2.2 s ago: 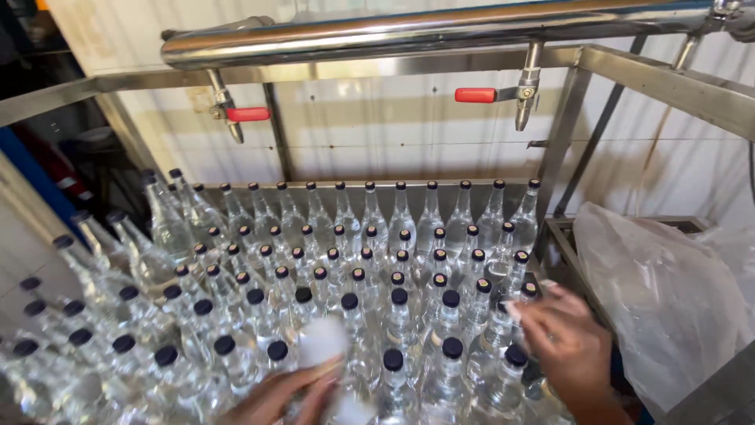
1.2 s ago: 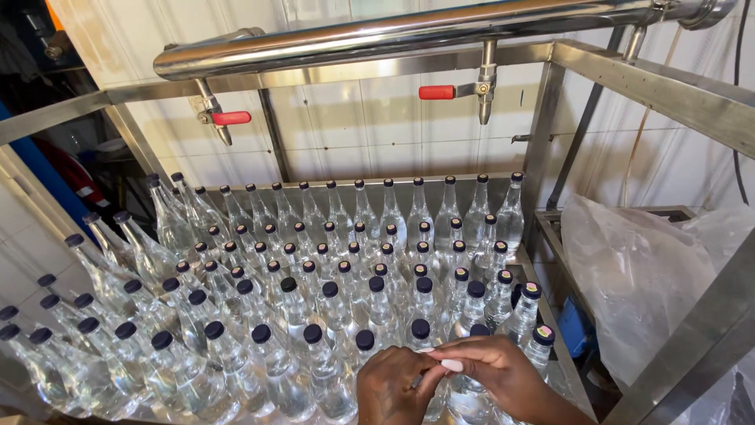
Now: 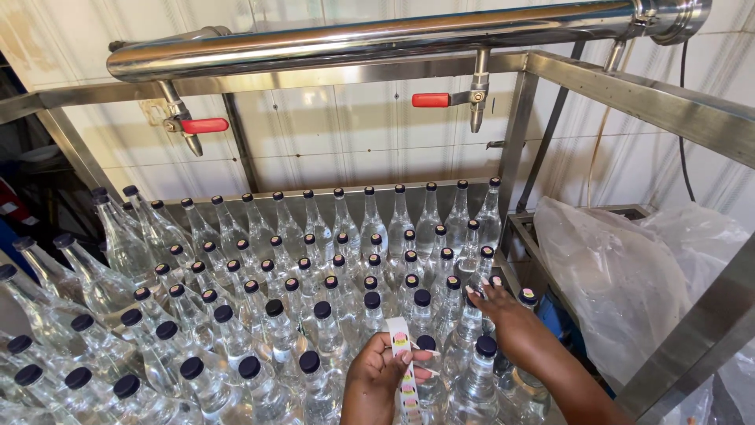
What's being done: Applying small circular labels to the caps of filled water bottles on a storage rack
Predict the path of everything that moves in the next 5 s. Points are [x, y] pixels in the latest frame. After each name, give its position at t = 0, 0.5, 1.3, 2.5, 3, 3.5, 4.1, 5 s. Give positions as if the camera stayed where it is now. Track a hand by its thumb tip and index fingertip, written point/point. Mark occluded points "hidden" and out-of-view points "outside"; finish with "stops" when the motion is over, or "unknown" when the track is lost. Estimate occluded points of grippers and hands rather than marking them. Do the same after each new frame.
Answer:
white strip of round labels: [406, 372] [394, 352] [388, 382] [400, 375] [416, 379] [414, 396] outside [366, 396]
left hand: [408, 349]/[408, 345] [419, 361]/[420, 375] [395, 355]/[398, 353] [408, 352]/[412, 354] [419, 359]/[431, 351] [413, 373]/[415, 372] [447, 415]/[440, 418] [363, 389]/[376, 387]
right hand: [520, 337]/[471, 293] [419, 374]/[410, 343] [433, 297]/[425, 293] [398, 354]/[397, 328] [476, 331]/[469, 320] [479, 363]/[477, 340] [447, 422]/[435, 397] [427, 359]/[424, 331]

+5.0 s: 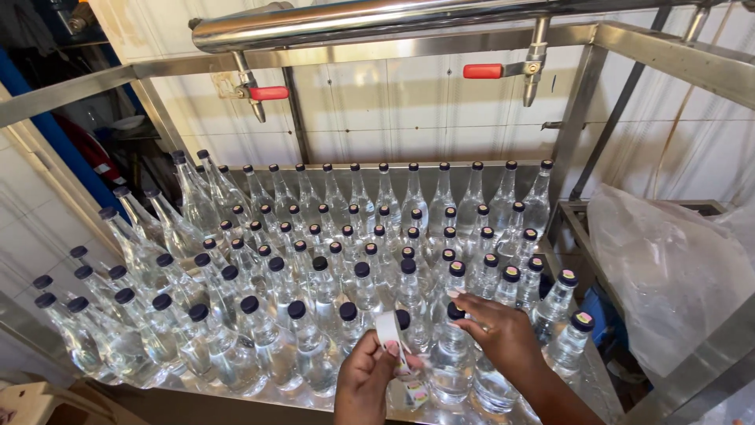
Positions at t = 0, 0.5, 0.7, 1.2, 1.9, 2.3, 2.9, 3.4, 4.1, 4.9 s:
white strip of round labels: [395, 348] [363, 350] [366, 348] [366, 348] [373, 349] [369, 343] [365, 352] [371, 364] [361, 353] [331, 333]
left hand: [394, 341]/[405, 342] [363, 338]/[369, 329] [367, 339]/[374, 336] [367, 343]/[376, 351] [373, 351]/[369, 361] [370, 344]/[372, 350] [373, 336]/[365, 347] [391, 353]/[388, 345] [367, 348]/[373, 332] [336, 327]/[344, 327]
right hand: [457, 327]/[456, 301] [454, 329]/[455, 306] [462, 323]/[465, 303] [412, 341]/[427, 302] [421, 321]/[417, 314] [412, 343]/[413, 312] [399, 351]/[398, 314] [382, 352]/[379, 326] [366, 336]/[353, 327] [424, 282]/[418, 259]

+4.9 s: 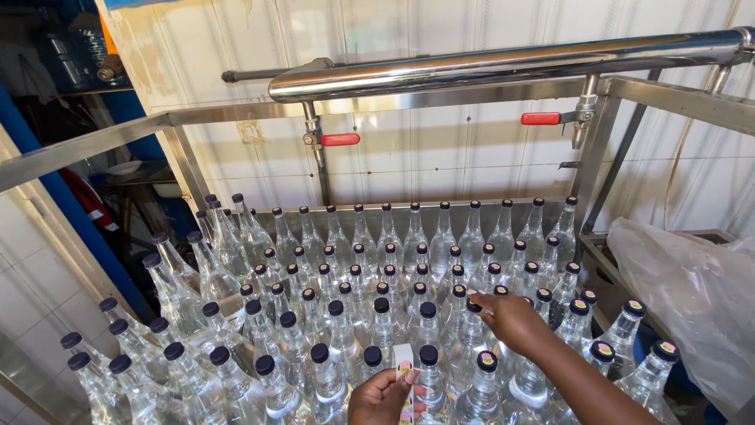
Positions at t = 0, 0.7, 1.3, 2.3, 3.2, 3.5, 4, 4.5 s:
white strip of round labels: [406, 380] [423, 370] [413, 386] [395, 382] [417, 382] [417, 374] [389, 392] [383, 381]
left hand: [413, 373]/[417, 373] [430, 376]/[429, 359] [411, 379]/[422, 370] [396, 367]/[406, 366] [418, 385]/[432, 377] [413, 386]/[418, 364] [389, 380]/[396, 366] [383, 380]/[392, 369]
right hand: [482, 321]/[472, 297] [427, 374]/[415, 335] [419, 371]/[403, 365] [442, 327]/[424, 306] [417, 377]/[406, 369] [438, 346]/[424, 341] [430, 374]/[422, 346] [442, 374]/[423, 353]

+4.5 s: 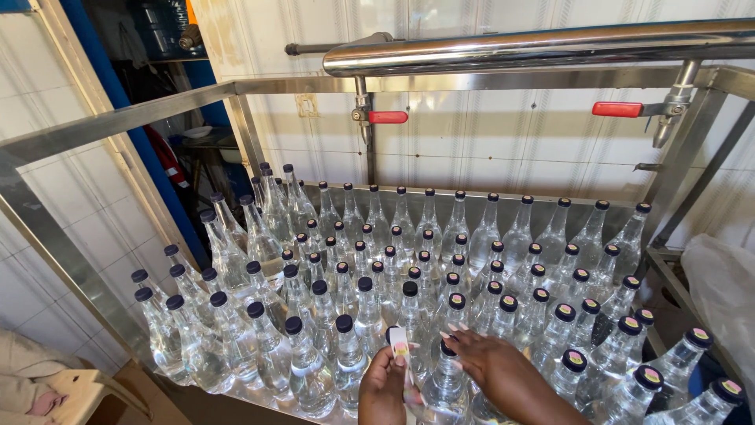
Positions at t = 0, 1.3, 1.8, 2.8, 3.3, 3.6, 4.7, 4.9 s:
white strip of round labels: [402, 360] [392, 376] [375, 381] [405, 366] [386, 380] [337, 365] [346, 343] [343, 357]
left hand: [403, 359]/[413, 350] [388, 382]/[385, 356] [375, 373]/[375, 359] [406, 375]/[409, 359] [386, 375]/[393, 362] [330, 347]/[341, 348] [348, 350]/[360, 336] [347, 346]/[360, 337]
right hand: [463, 365]/[447, 340] [411, 331]/[403, 322] [402, 352]/[396, 324] [397, 368]/[390, 353] [421, 300]/[411, 299] [428, 304]/[411, 276] [339, 344]/[333, 311] [343, 333]/[336, 332]

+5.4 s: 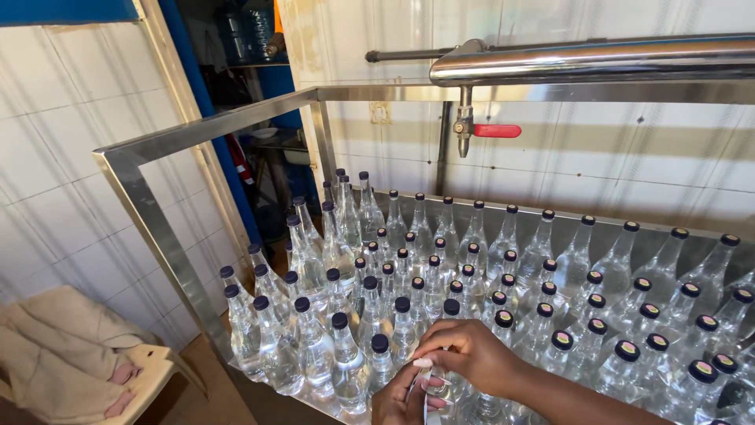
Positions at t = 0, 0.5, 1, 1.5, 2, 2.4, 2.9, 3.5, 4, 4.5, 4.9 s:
white strip of round labels: [425, 387] [415, 374] [400, 375] [401, 376] [437, 388] [414, 381] [377, 384] [404, 380] [358, 366] [345, 353] [366, 350]
left hand: [421, 375]/[429, 358] [415, 374]/[421, 359] [402, 369]/[411, 368] [407, 381]/[405, 357] [432, 383]/[440, 369] [416, 381]/[422, 372] [378, 376]/[387, 372] [398, 391]/[407, 369] [357, 368]/[366, 358] [348, 348]/[360, 349] [365, 355]/[378, 346]
right hand: [422, 361]/[412, 359] [444, 309]/[433, 313] [456, 322]/[446, 300] [470, 318]/[453, 296] [438, 375]/[424, 368] [450, 335]/[438, 331] [435, 370]/[421, 341] [404, 383]/[391, 360] [403, 331]/[391, 327] [392, 365]/[386, 339] [389, 352]/[391, 321]

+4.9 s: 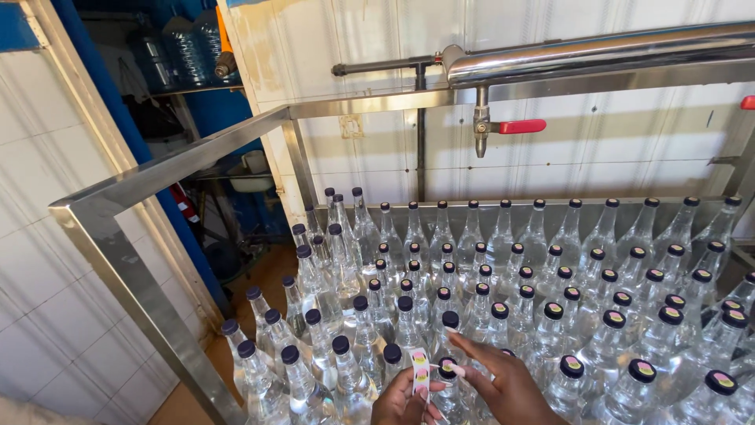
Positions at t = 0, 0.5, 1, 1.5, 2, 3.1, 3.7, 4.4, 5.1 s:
white strip of round labels: [421, 378] [436, 385] [417, 376] [406, 367] [404, 364] [361, 388] [367, 386] [353, 399] [346, 379]
left hand: [425, 383]/[430, 369] [443, 397]/[450, 371] [418, 378]/[425, 372] [409, 373]/[416, 376] [410, 372]/[415, 368] [361, 394]/[368, 400] [368, 392]/[368, 381] [361, 400]/[360, 399] [357, 396]/[353, 382]
right hand: [459, 373]/[448, 339] [442, 374]/[433, 371] [450, 312]/[441, 309] [462, 336]/[448, 309] [444, 336]/[430, 308] [402, 369]/[395, 337] [390, 364]/[378, 334] [345, 407]/[343, 387] [405, 292]/[405, 289]

